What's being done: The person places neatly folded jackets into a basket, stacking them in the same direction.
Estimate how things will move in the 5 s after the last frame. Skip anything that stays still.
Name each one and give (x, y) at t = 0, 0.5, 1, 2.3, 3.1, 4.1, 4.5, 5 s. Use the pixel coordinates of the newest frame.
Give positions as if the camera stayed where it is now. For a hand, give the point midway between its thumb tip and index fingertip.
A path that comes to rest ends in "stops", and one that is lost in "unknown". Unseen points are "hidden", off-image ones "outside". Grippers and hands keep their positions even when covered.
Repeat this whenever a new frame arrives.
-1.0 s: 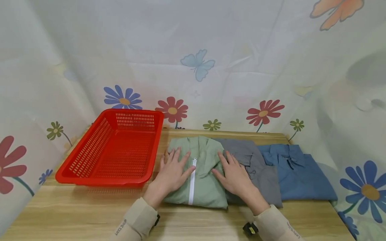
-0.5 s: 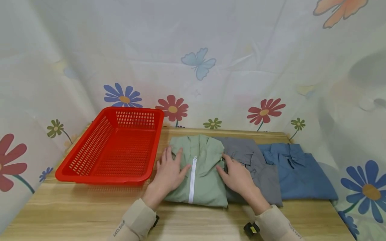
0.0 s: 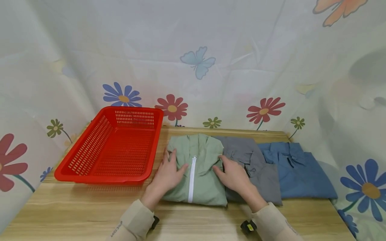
folded light green jacket with white zipper: (195, 169) (193, 168) (192, 168) (193, 171) (196, 169) (202, 163) (197, 160) (187, 157)
left hand: (178, 155) (175, 155) (172, 154) (171, 154) (171, 155) (175, 150) (169, 147) (160, 143)
right hand: (211, 160) (208, 160) (211, 158) (208, 160) (210, 160) (217, 151) (214, 148) (206, 143)

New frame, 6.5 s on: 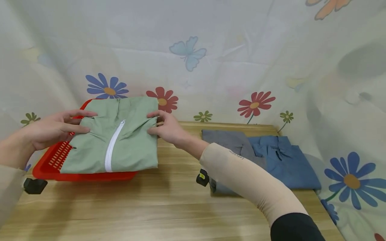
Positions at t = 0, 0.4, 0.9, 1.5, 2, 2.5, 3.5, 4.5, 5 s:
folded light green jacket with white zipper: (115, 134) (107, 132) (102, 132) (101, 136) (105, 143) stops
folded gray jacket: (233, 151) (233, 151) (233, 151) (233, 151) (233, 151) (233, 151) (233, 151) (233, 151) (232, 160)
left hand: (92, 122) (88, 119) (84, 120) (84, 122) (85, 118) (103, 121) (159, 152) (182, 176) (185, 168)
right hand: (145, 123) (137, 123) (132, 126) (132, 125) (140, 125) (146, 129) (180, 153) (230, 157) (229, 160)

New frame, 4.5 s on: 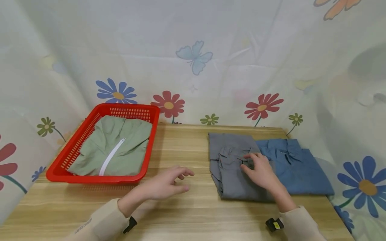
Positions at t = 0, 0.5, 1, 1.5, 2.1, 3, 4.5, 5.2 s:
folded gray jacket: (241, 164) (240, 163) (231, 163) (219, 163) (210, 164) stops
left hand: (189, 179) (192, 171) (191, 169) (188, 165) (183, 158) (183, 152) (188, 149) (190, 153)
right hand: (237, 160) (236, 163) (229, 161) (218, 161) (211, 160) (227, 159) (226, 156) (226, 153)

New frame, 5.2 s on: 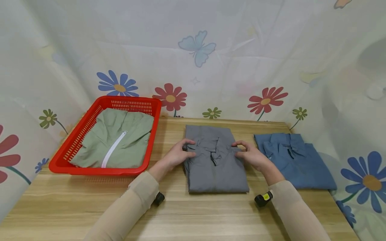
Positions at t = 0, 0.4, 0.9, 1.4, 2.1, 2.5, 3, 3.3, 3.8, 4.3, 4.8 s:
folded gray jacket: (214, 157) (214, 159) (213, 160) (209, 161) (206, 155) (200, 149) (188, 139) (184, 132) (166, 127) (145, 124) (125, 126)
left hand: (192, 147) (191, 148) (188, 145) (183, 140) (178, 133) (171, 126) (159, 116) (153, 110) (139, 104) (120, 102) (104, 102)
right hand: (228, 148) (229, 149) (228, 147) (227, 143) (225, 135) (220, 129) (211, 118) (207, 111) (191, 107) (172, 106) (155, 110)

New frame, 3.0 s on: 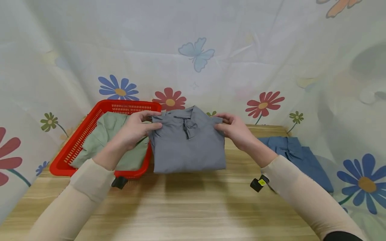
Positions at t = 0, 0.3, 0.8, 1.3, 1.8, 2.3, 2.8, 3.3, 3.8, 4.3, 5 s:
folded gray jacket: (188, 141) (183, 134) (166, 129) (146, 127) (126, 128) (115, 130) (111, 137) (115, 140) stops
left hand: (159, 119) (153, 113) (139, 107) (121, 105) (105, 105) (96, 108) (91, 115) (91, 120) (97, 117) (119, 121) (153, 132)
right hand: (210, 121) (206, 114) (190, 110) (172, 109) (155, 113) (144, 115) (140, 123) (146, 125) (152, 128) (164, 137) (186, 153)

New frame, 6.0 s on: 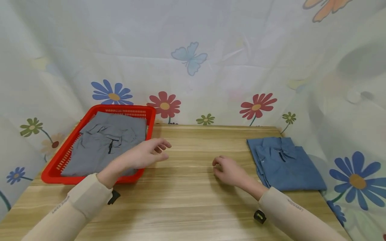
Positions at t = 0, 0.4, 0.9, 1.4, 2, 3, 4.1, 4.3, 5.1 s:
folded blue jacket: (285, 164) (285, 164) (285, 164) (285, 164) (282, 163) (253, 163) (219, 162) (214, 162) (212, 161)
left hand: (167, 152) (172, 156) (176, 161) (179, 163) (182, 167) (187, 165) (182, 156) (180, 154) (182, 152)
right hand: (209, 166) (225, 159) (250, 153) (274, 152) (270, 157) (243, 158) (213, 158) (208, 159) (232, 153)

